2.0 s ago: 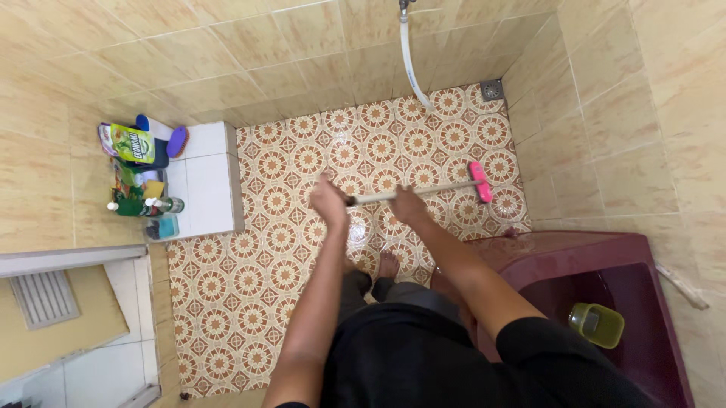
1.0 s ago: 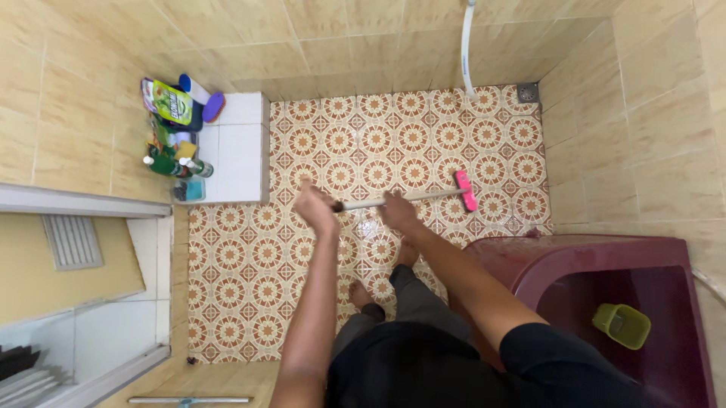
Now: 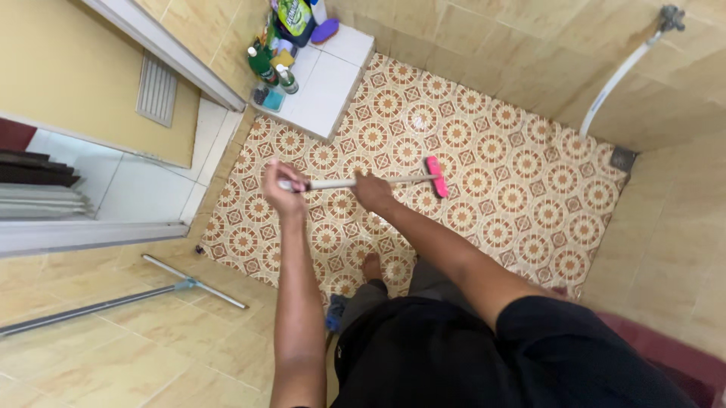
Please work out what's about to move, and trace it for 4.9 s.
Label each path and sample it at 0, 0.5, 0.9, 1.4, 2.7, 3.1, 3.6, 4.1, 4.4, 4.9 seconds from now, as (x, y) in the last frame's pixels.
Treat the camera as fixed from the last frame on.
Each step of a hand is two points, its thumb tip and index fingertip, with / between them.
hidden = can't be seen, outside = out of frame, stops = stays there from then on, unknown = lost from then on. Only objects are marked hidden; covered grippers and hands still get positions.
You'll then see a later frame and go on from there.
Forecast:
long-handled pink floor scrub brush: (392, 181) (460, 163) (367, 186) (423, 139) (357, 118) (316, 161) (377, 96) (376, 204) (368, 207) (337, 167)
left hand: (274, 163)/(289, 179) (375, 171)/(378, 182) (228, 256)/(258, 260) (362, 200)/(376, 203) (312, 181)/(332, 184) (198, 243)/(227, 244) (330, 168)/(349, 169) (392, 353)/(412, 331) (417, 335)/(431, 314) (397, 234)/(411, 217)
right hand: (351, 188)/(357, 178) (424, 183)/(428, 173) (325, 222)/(327, 204) (402, 176)/(403, 159) (351, 159)/(348, 140) (299, 204)/(298, 188) (370, 146)/(367, 133) (386, 251)/(365, 239) (388, 247)/(373, 240) (366, 191)/(345, 186)

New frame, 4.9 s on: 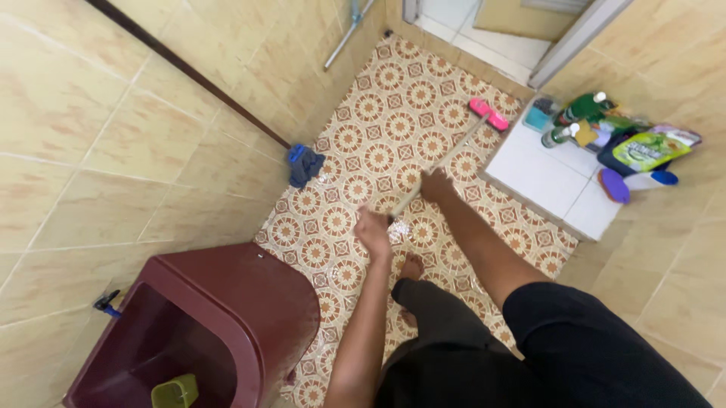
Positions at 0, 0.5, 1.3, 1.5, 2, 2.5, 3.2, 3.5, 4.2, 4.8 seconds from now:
long-handled pink floor scrub brush: (445, 159) (376, 227) (410, 150) (365, 165) (415, 110) (333, 147) (366, 80) (285, 98) (316, 35) (289, 47)
left hand: (363, 207)/(378, 223) (231, 291)/(258, 298) (294, 201)/(313, 208) (227, 233)/(257, 236) (338, 167)/(356, 172) (217, 222)/(247, 222) (296, 130)/(316, 136) (163, 126)/(191, 132) (232, 56)/(250, 71) (133, 34)/(161, 43)
right hand: (416, 190)/(425, 170) (335, 256)/(339, 243) (372, 188)/(375, 183) (334, 205)/(336, 196) (393, 151)/(398, 144) (313, 189)/(313, 180) (356, 123)/(350, 106) (274, 134)/(272, 128) (314, 76)/(315, 66) (266, 90)/(272, 83)

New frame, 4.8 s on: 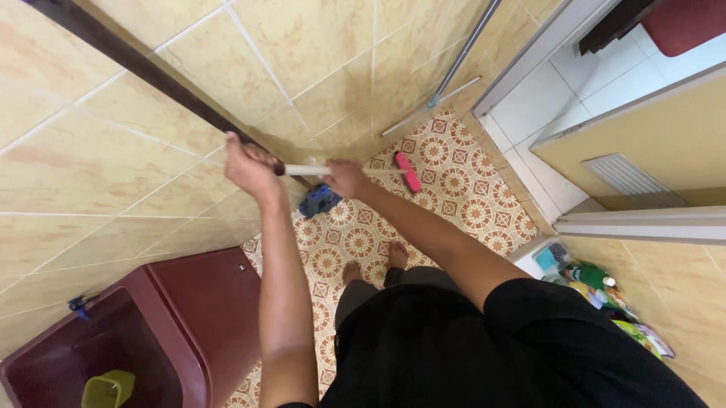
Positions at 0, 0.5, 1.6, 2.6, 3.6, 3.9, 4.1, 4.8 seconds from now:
long-handled pink floor scrub brush: (365, 171) (427, 169) (450, 196) (435, 263) (460, 336) (475, 370) (469, 347) (514, 365)
left hand: (229, 137)/(252, 157) (320, 159)/(334, 176) (376, 139)/(376, 162) (410, 145)/(399, 165) (436, 250)/(422, 272) (447, 301)/(430, 317) (456, 259)/(446, 280) (502, 291)/(489, 303)
right hand: (323, 178)/(331, 172) (386, 182)/(389, 177) (411, 192)/(418, 189) (408, 226)/(416, 230) (430, 287)/(432, 291) (443, 332)/(455, 332) (440, 290)/(441, 295) (483, 322)/(490, 324)

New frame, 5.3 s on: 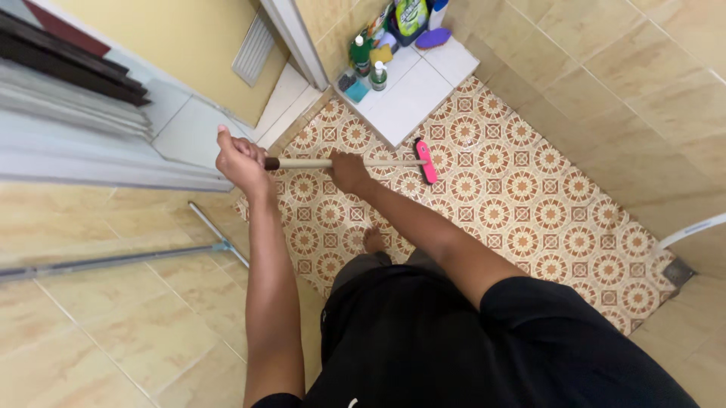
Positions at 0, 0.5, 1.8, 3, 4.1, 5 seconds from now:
long-handled pink floor scrub brush: (372, 163) (464, 171) (545, 223) (600, 234) (638, 150) (660, 117)
left hand: (219, 131)/(240, 155) (379, 150)/(383, 167) (496, 114)/(495, 142) (598, 107)/(587, 140) outside/(658, 18) outside
right hand: (328, 169)/(334, 167) (427, 179)/(432, 172) (489, 193)/(493, 193) (542, 195)/(545, 198) (581, 115)/(583, 115) (599, 89)/(602, 93)

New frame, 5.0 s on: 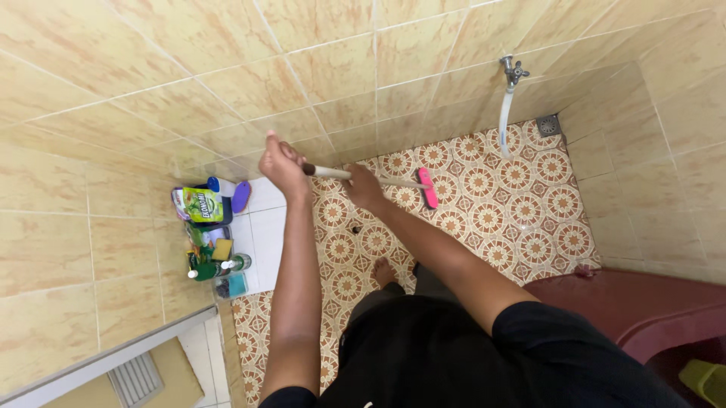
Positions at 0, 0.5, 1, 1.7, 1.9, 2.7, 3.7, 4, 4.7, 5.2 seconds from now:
long-handled pink floor scrub brush: (383, 180) (473, 156) (437, 131) (512, 134) (477, 136) (513, 163) (527, 188) (454, 196) (523, 255) (493, 282)
left hand: (271, 134)/(287, 159) (407, 140)/(413, 155) (341, 81)/(357, 99) (448, 121)/(456, 137) (392, 101)/(402, 117) (440, 144)/(448, 157) (453, 155)/(459, 173) (356, 133)/(370, 157) (452, 224)/(459, 245) (386, 233)/(399, 257)
right hand: (343, 181)/(348, 179) (440, 167)/(443, 162) (391, 139)/(394, 137) (473, 152)/(478, 140) (429, 148)/(434, 145) (470, 176)/(477, 170) (480, 191)/(484, 187) (405, 189)/(409, 187) (479, 248)/(487, 241) (436, 263)/(439, 257)

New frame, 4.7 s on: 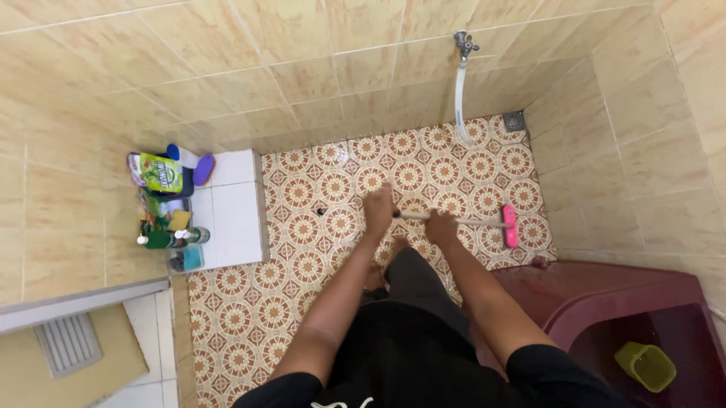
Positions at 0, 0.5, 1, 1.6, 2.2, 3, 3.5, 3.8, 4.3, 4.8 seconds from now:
long-handled pink floor scrub brush: (461, 221) (426, 242) (513, 274) (454, 280) (448, 222) (469, 185) (375, 138) (431, 124) (416, 99) (450, 92)
left hand: (388, 183)/(395, 205) (314, 179)/(326, 203) (429, 251)/(440, 269) (341, 275)/(361, 293) (353, 206)/(369, 220) (394, 175)/(401, 195) (256, 109)/(278, 129) (345, 102)/(358, 114) (308, 46)/(324, 61) (363, 41)/(375, 55)
right hand: (424, 218)/(433, 213) (376, 227)/(381, 222) (468, 269)/(474, 261) (400, 278)/(406, 275) (401, 224)/(406, 222) (429, 199)/(437, 188) (334, 155)/(339, 150) (394, 140)/(397, 136) (370, 115)/(373, 112) (408, 107)/(412, 102)

